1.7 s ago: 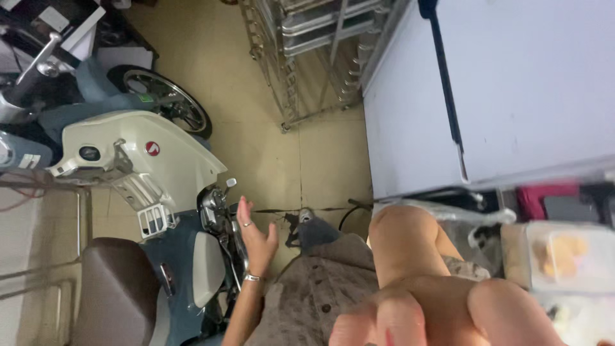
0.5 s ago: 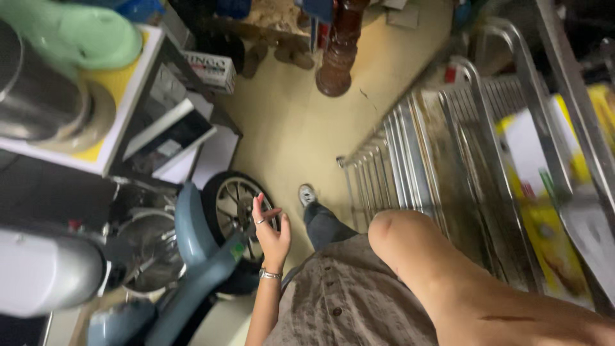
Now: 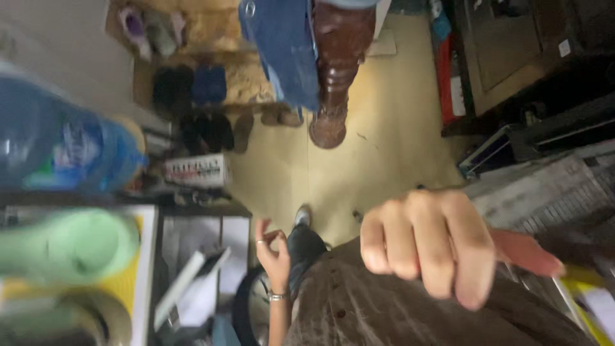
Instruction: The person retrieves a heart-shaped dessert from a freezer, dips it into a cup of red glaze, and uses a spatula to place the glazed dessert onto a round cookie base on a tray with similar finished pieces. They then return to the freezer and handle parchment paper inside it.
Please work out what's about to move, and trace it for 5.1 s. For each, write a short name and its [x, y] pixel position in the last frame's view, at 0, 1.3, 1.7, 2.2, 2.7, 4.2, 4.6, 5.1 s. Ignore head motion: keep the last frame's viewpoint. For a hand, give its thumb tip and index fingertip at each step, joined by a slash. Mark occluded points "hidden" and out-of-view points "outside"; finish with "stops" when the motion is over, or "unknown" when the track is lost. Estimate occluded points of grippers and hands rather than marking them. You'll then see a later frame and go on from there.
left hand: [283, 232]/[263, 219] outside outside outside outside outside outside outside
right hand: [577, 264]/[477, 300] outside outside outside outside outside outside outside

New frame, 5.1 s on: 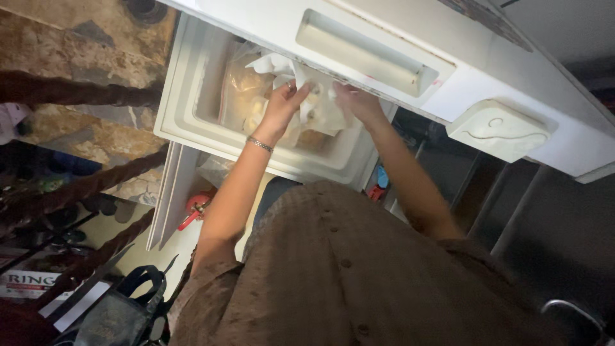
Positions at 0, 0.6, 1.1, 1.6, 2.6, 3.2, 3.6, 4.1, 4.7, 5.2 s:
white chest freezer lid: [404, 58] [404, 58] [404, 58] [404, 58] [404, 58] [404, 58] [404, 58] [404, 58] [418, 15] [418, 24]
white silicone mold: [309, 96] [313, 96] [316, 96] [292, 101] [272, 90] [270, 83] [265, 81] [297, 97] [292, 77] [291, 72]
left hand: [316, 77]/[319, 78] [311, 96]/[314, 84] [315, 97]/[317, 85] [281, 62]/[273, 55] [272, 43]/[252, 44] [269, 48]/[244, 26] [265, 51]/[241, 29] [310, 56]/[287, 35] [358, 43]/[363, 22] [356, 58]/[353, 39]
right hand: [326, 76]/[328, 74] [328, 79]/[322, 63] [334, 63]/[330, 52] [333, 56]/[325, 62] [353, 81]/[339, 88] [344, 78]/[330, 88] [350, 60]/[345, 62] [389, 15]/[364, 3] outside [383, 43]/[370, 36]

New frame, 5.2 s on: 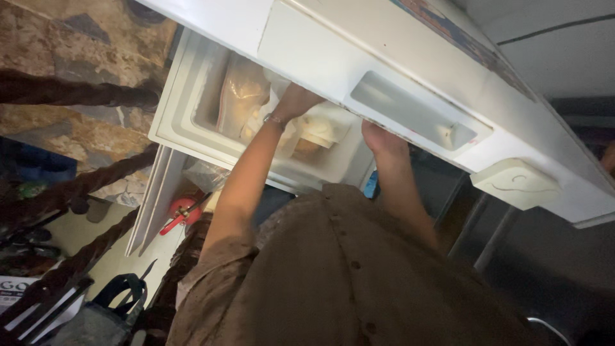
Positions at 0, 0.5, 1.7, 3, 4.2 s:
white chest freezer lid: [408, 77] [388, 74] stops
white silicone mold: [283, 94] [314, 120] [262, 114] [294, 113] [314, 116]
left hand: [347, 88]/[346, 68] [340, 90]/[329, 75] [246, 105]/[238, 87] [298, 98]/[295, 80] [324, 118]/[327, 94]
right hand: [374, 78]/[362, 68] [329, 69]/[327, 59] [348, 64]/[349, 55] [369, 76]/[371, 68] [330, 98]/[329, 94]

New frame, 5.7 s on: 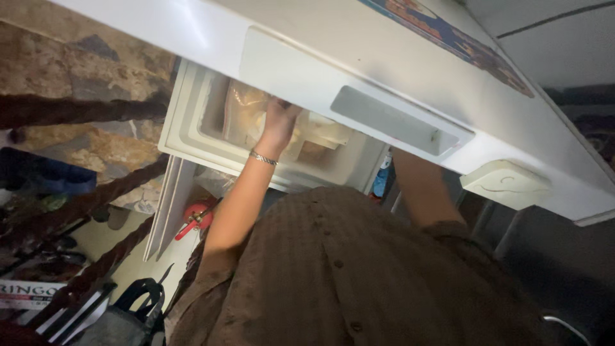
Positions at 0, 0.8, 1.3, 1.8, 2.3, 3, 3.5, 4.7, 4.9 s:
white chest freezer lid: [375, 72] [435, 79] [345, 180] [275, 130] outside hidden hidden hidden hidden
white silicone mold: [312, 125] [325, 105] [325, 105] hidden hidden hidden hidden hidden hidden
white heart-shaped dessert: hidden [226, 131] [228, 192] [243, 309] outside outside outside outside outside
left hand: [307, 96]/[308, 84] [231, 135]/[220, 120] [225, 203]/[218, 186] [256, 321]/[229, 304] outside outside outside outside outside
right hand: [383, 76]/[385, 68] [429, 132]/[439, 125] [355, 172]/[347, 140] [303, 161]/[284, 133] [245, 330]/[236, 333] outside outside outside outside

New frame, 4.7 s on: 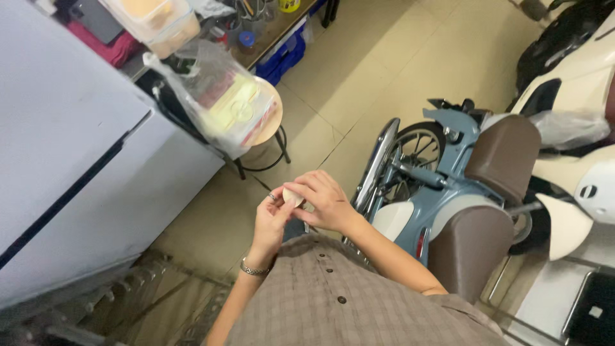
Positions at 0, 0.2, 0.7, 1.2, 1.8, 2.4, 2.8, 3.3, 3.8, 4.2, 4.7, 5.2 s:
white heart-shaped dessert: [292, 196] [302, 143] [291, 26] outside outside outside outside outside outside outside outside outside
left hand: [289, 200]/[292, 187] [302, 142]/[301, 134] [292, 25]/[288, 23] outside outside outside outside outside outside outside outside outside
right hand: [293, 210]/[288, 184] [314, 140]/[313, 109] outside outside outside outside outside outside outside outside outside outside

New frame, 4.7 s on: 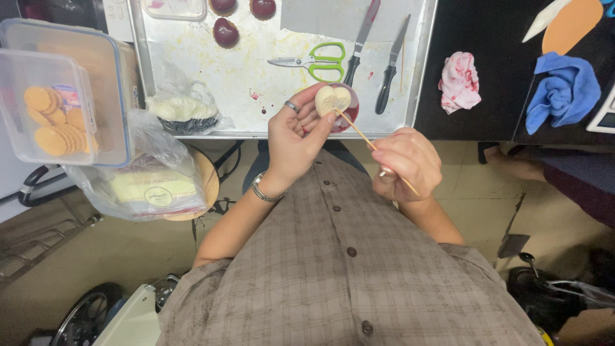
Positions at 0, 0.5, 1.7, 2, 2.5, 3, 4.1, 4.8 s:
white heart-shaped dessert: [332, 100] [354, 114] [421, 111] [386, 124] [314, 134] [306, 145] stops
wooden skewer: [377, 151] [428, 113] [493, 136] [474, 152] [367, 163] [322, 148] [321, 147] [317, 147]
plastic cup of red glaze: [347, 113] [347, 113] [322, 123] [272, 94] [327, 133] [314, 153] stops
left hand: [331, 116]/[324, 83] [315, 126]/[315, 88] [337, 135]/[315, 90] [310, 112]/[280, 67] [329, 135]/[308, 93] [321, 151]/[303, 115] [320, 151]/[299, 112] [318, 152]/[299, 111]
right hand: [381, 158]/[380, 148] [459, 114]/[442, 114] [533, 150]/[510, 143] [518, 170]/[509, 159] [378, 167]/[374, 165] [331, 154]/[330, 153] [331, 155]/[327, 150] [325, 154]/[324, 152]

